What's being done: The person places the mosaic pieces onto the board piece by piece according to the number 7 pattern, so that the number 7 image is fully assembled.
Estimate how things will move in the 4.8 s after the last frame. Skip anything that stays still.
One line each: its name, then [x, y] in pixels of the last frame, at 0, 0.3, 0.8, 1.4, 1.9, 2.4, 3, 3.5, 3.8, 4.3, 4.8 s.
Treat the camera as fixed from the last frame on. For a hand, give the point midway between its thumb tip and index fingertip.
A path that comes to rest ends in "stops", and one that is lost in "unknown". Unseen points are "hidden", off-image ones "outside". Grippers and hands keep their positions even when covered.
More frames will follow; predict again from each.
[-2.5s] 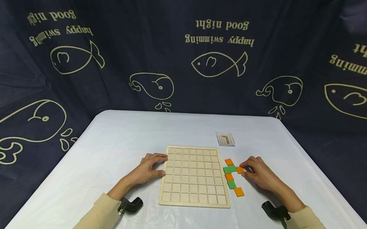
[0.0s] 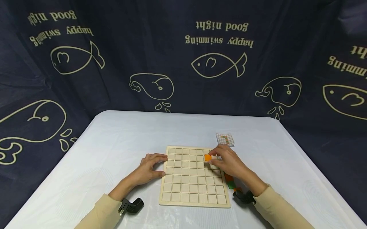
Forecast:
orange square mosaic tile: [208, 158] [202, 158] [195, 156] [190, 155] [188, 154] [186, 156] stops
right hand: [210, 160] [204, 160] [196, 158] [190, 156] [188, 156] [187, 158] [187, 159] [187, 159] [187, 159] [187, 158] [190, 156]

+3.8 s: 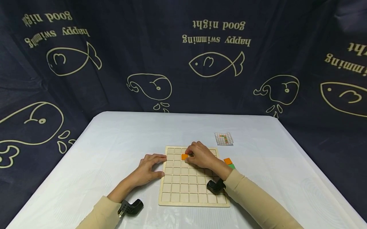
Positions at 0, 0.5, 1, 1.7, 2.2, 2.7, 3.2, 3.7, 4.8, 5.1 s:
right hand: [186, 159] [186, 158] [188, 156] [199, 155] [211, 159] [221, 164] [229, 168] [232, 169] [238, 171] [238, 171]

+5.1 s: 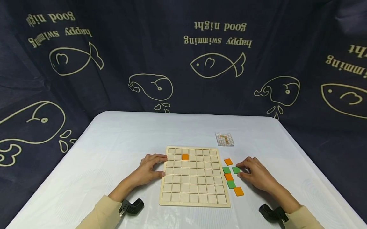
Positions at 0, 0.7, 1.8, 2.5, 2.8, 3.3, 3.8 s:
green square mosaic tile: [236, 170] [236, 170] [232, 166] [219, 160] [215, 159] [208, 156] [200, 155]
right hand: [238, 172] [239, 173] [234, 168] [221, 163] [217, 161] [210, 159] [202, 157]

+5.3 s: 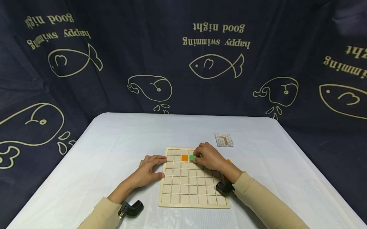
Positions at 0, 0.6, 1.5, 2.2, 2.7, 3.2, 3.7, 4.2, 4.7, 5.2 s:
right hand: [194, 159] [193, 160] [193, 160] [194, 159] [198, 158] [203, 158] [212, 163] [221, 170] [230, 177] [234, 187]

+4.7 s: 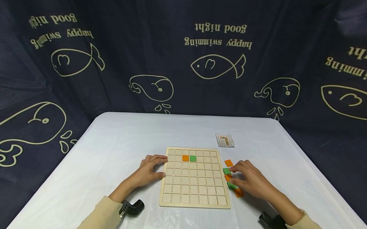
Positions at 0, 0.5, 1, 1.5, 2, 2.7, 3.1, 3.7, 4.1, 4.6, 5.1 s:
orange square mosaic tile: [239, 193] [239, 193] [239, 193] [239, 193] [239, 193] [239, 193] [239, 193] [234, 186] [228, 180] [218, 169] [210, 161]
right hand: [231, 178] [235, 187] [238, 193] [240, 195] [240, 195] [241, 195] [240, 195] [235, 189] [229, 183] [220, 172] [211, 164]

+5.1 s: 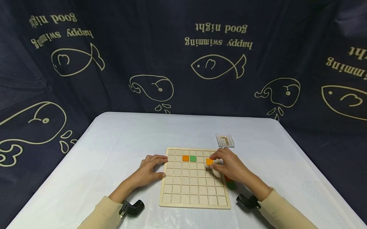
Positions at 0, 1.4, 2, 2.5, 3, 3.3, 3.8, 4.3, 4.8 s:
orange square mosaic tile: [210, 162] [201, 155] [200, 156] stops
right hand: [211, 164] [202, 158] [201, 158] [201, 160] [201, 161] [201, 161] [201, 161] [203, 157] [211, 156]

